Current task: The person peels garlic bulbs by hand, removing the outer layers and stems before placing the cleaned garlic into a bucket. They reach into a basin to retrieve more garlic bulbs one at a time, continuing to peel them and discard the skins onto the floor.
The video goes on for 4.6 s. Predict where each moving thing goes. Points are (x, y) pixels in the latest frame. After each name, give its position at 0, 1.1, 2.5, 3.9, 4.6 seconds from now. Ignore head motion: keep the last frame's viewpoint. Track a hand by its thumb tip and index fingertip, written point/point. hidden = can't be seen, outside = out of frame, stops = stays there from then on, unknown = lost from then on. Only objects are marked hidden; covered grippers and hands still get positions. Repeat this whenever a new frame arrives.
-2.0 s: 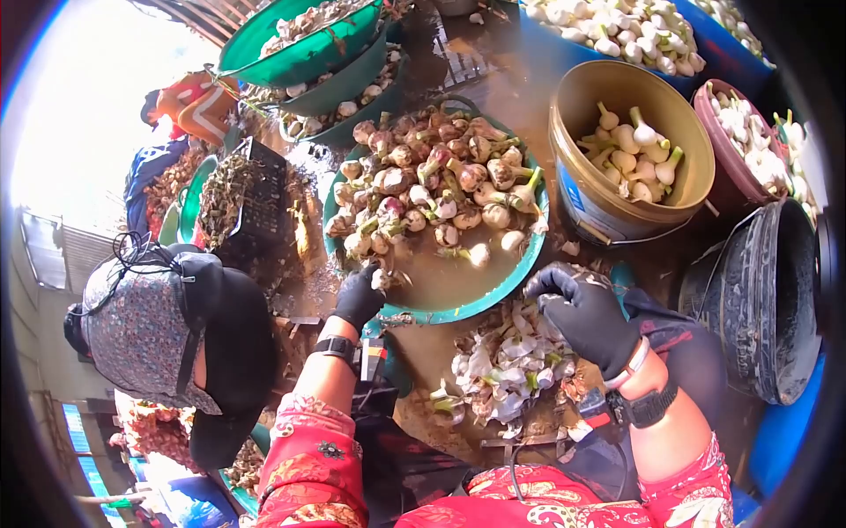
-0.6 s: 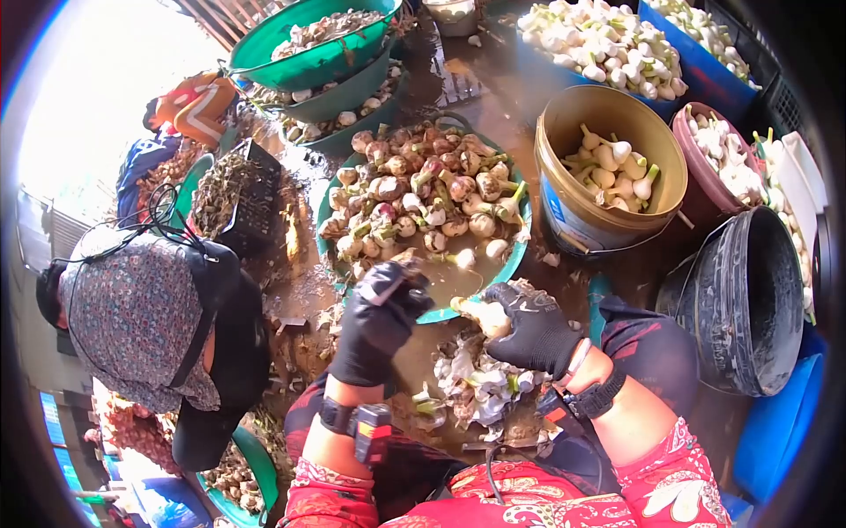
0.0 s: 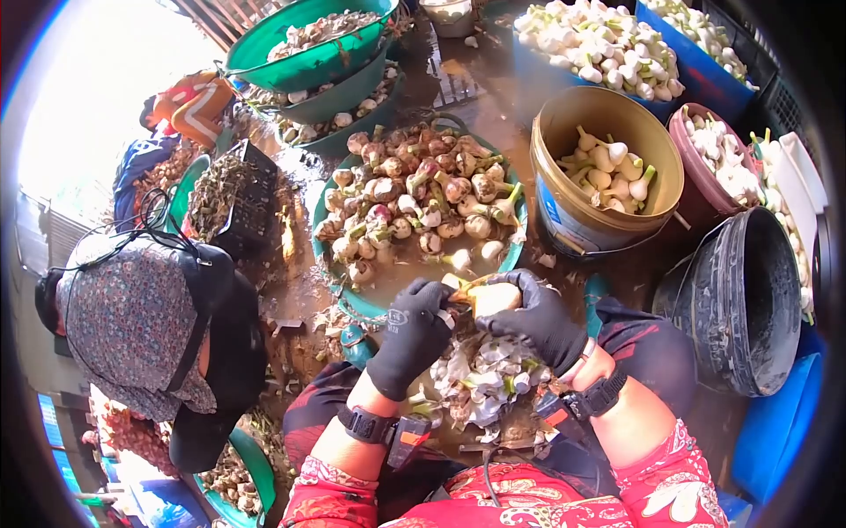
garlic bulb with green stem: (494, 300) (454, 291) (474, 332) hidden hidden
garlic bulb with green stem: (460, 260) (460, 260) hidden hidden (495, 290)
left hand: (450, 318)/(459, 304) (416, 275)/(428, 264) (449, 320)/(448, 295) (459, 283)/(461, 245) (457, 312)/(464, 285)
right hand: (486, 317)/(492, 282) (506, 313)/(500, 294) (479, 311)/(457, 307) (509, 322)/(497, 316) (490, 315)/(481, 266)

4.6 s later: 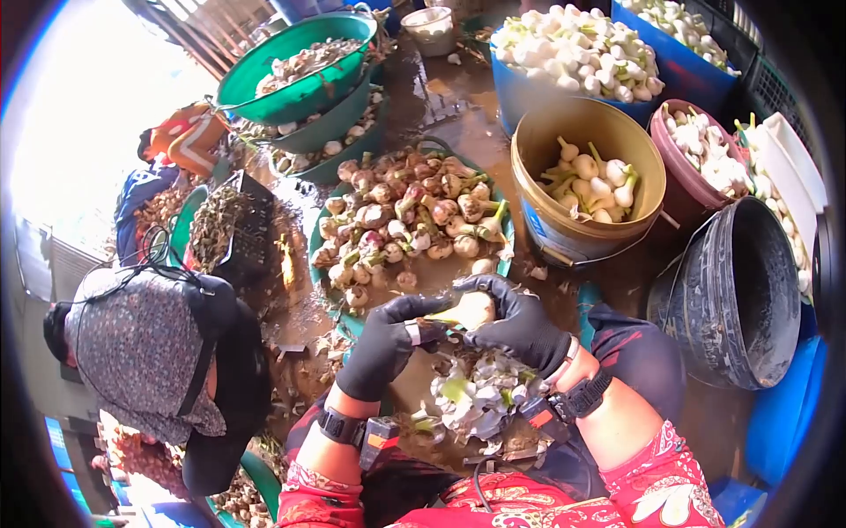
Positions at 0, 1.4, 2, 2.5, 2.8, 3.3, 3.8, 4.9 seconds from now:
garlic bulb with green stem: (473, 310) (456, 349) (451, 334) (453, 316) (457, 313) (451, 344) (438, 321) hidden
left hand: (439, 332)/(445, 307) (431, 325)/(433, 310) (419, 318)/(425, 312) (418, 319)/(425, 303) (430, 319)/(436, 302) (428, 328)/(432, 297) (408, 319)/(418, 307) (436, 303)/(425, 293)
right hand: (469, 334)/(459, 289) (459, 315)/(442, 341) (462, 306)/(452, 312) (448, 351)/(450, 285) (456, 335)/(455, 286) (454, 343)/(451, 348) (462, 311)/(454, 306) (498, 322)/(501, 293)

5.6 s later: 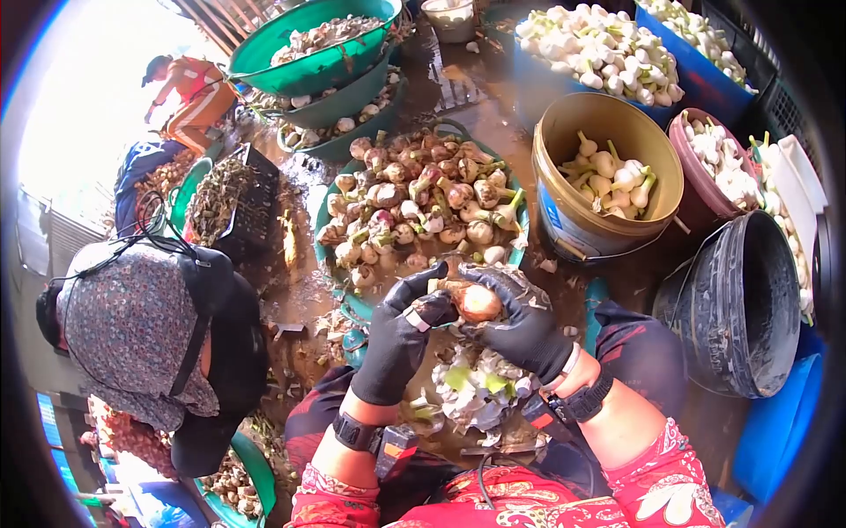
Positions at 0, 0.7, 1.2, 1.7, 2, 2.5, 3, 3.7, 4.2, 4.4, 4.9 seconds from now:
garlic bulb with short stem: (477, 302) (466, 306) (488, 325) (470, 316) (409, 285) (479, 286) (572, 121) hidden hidden hidden hidden
garlic bulb with thin stem: hidden hidden hidden hidden hidden hidden hidden (474, 280) (476, 293) (473, 292) (466, 334)
left hand: (440, 299)/(443, 274) (443, 311)/(449, 293) (438, 317)/(450, 292) (435, 306)/(447, 298) (380, 285)/(396, 295) (448, 298)/(456, 280) (462, 204)/(477, 188) (464, 288)/(468, 267) (447, 289)/(454, 290) (442, 293)/(451, 290) (450, 312)/(441, 303)
right hand: (468, 323)/(472, 269) (476, 292)/(468, 278) (489, 305)/(472, 319) (496, 292)/(487, 285) (579, 243)/(560, 246) (499, 295)/(512, 283) (500, 359)/(506, 350) (491, 322)/(502, 256) (472, 307)/(463, 277) (472, 301)/(462, 278) (478, 300)/(487, 319)

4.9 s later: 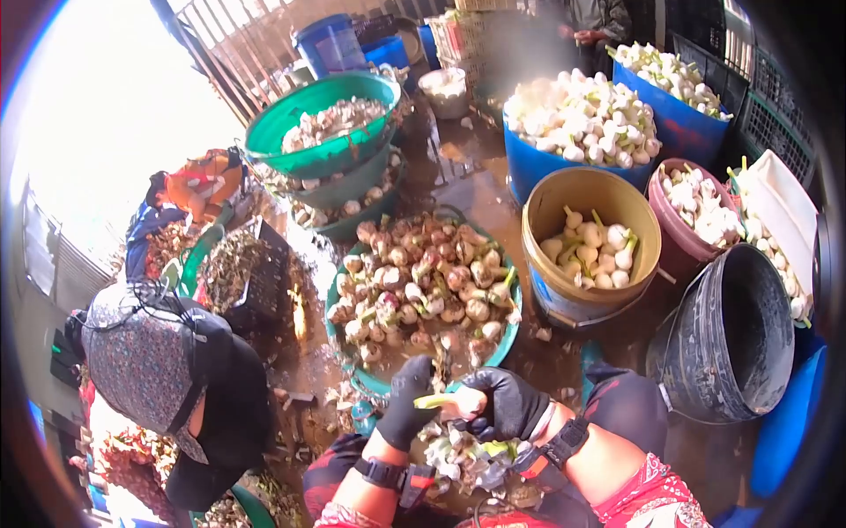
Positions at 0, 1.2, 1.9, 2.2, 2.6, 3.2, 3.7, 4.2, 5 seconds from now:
garlic bulb with thin stem: (464, 403) (474, 372) (434, 377) (462, 385) (458, 370) (478, 349) (493, 357) (504, 384) hidden
left hand: (450, 385)/(442, 378) (447, 389)/(452, 370) (418, 374)/(422, 363) (439, 378)/(449, 365) (443, 370)/(448, 371) (466, 363)/(467, 352) (482, 367)/(482, 364) (481, 398)/(480, 383) (443, 359)/(439, 356)
right hand: (473, 374)/(480, 390) (489, 349)/(486, 371) (483, 426)/(480, 408) (476, 383)/(475, 374) (501, 398)/(504, 398) (502, 371)/(507, 364) (514, 369)/(511, 357) (546, 322)/(546, 327) (519, 392)/(518, 387)

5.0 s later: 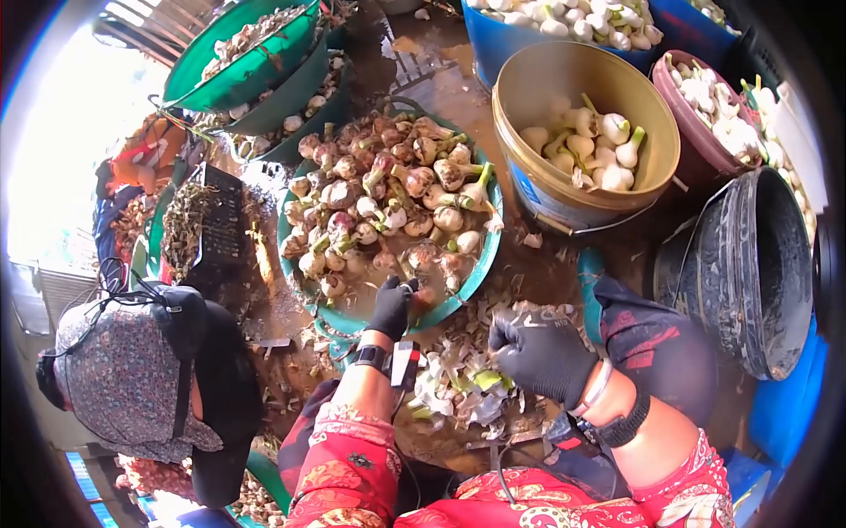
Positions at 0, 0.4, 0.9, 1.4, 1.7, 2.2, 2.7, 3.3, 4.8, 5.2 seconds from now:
large garlic bulb with long stem: hidden (442, 285) (452, 287) (461, 301) (455, 312) (457, 297) (472, 301) (456, 320) (442, 300) (426, 285)
left hand: (414, 283)/(409, 279) (432, 296)/(431, 285) (408, 323)/(422, 331) (418, 333)/(429, 333) (411, 343)/(419, 327) (407, 345)/(417, 326) (391, 339)/(400, 334) (388, 347)/(397, 341) (386, 318)/(398, 310) (370, 308)/(385, 302)
right hand: (505, 345)/(503, 336) (474, 341)/(472, 282) (434, 337)/(437, 291) (463, 313)/(446, 314) (448, 316)/(437, 317) (431, 330)/(430, 319) (458, 336)/(430, 333) (450, 325)/(437, 302) (481, 337)/(469, 293) (538, 291)/(532, 283)

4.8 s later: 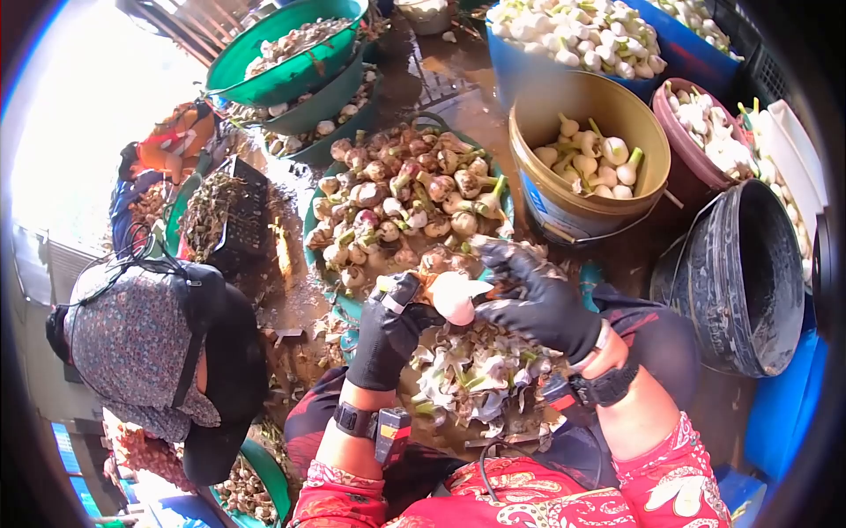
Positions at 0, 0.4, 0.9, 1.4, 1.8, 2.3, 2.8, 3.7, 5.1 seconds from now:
large garlic bulb with long stem: (453, 297) (440, 282) (444, 287) (444, 245) (601, 134) stops
garlic bulb with brownish skin: hidden hidden hidden hidden hidden hidden (466, 287) (471, 295) (466, 320)
left hand: (411, 287)/(420, 283) (397, 278)/(409, 276) (424, 280)/(438, 276) (440, 232)/(458, 217) (471, 270)/(470, 271) (467, 282)/(467, 278) (433, 312)/(437, 293) (442, 306)/(446, 276) (427, 307)/(429, 291)
right hand: (492, 299)/(483, 263) (539, 261)/(534, 256) (569, 240)/(553, 239) (526, 294)/(529, 288) (563, 260)/(572, 267) (542, 274)/(544, 263) (471, 333)/(460, 260) (488, 249)/(462, 267) (464, 283)/(452, 280)

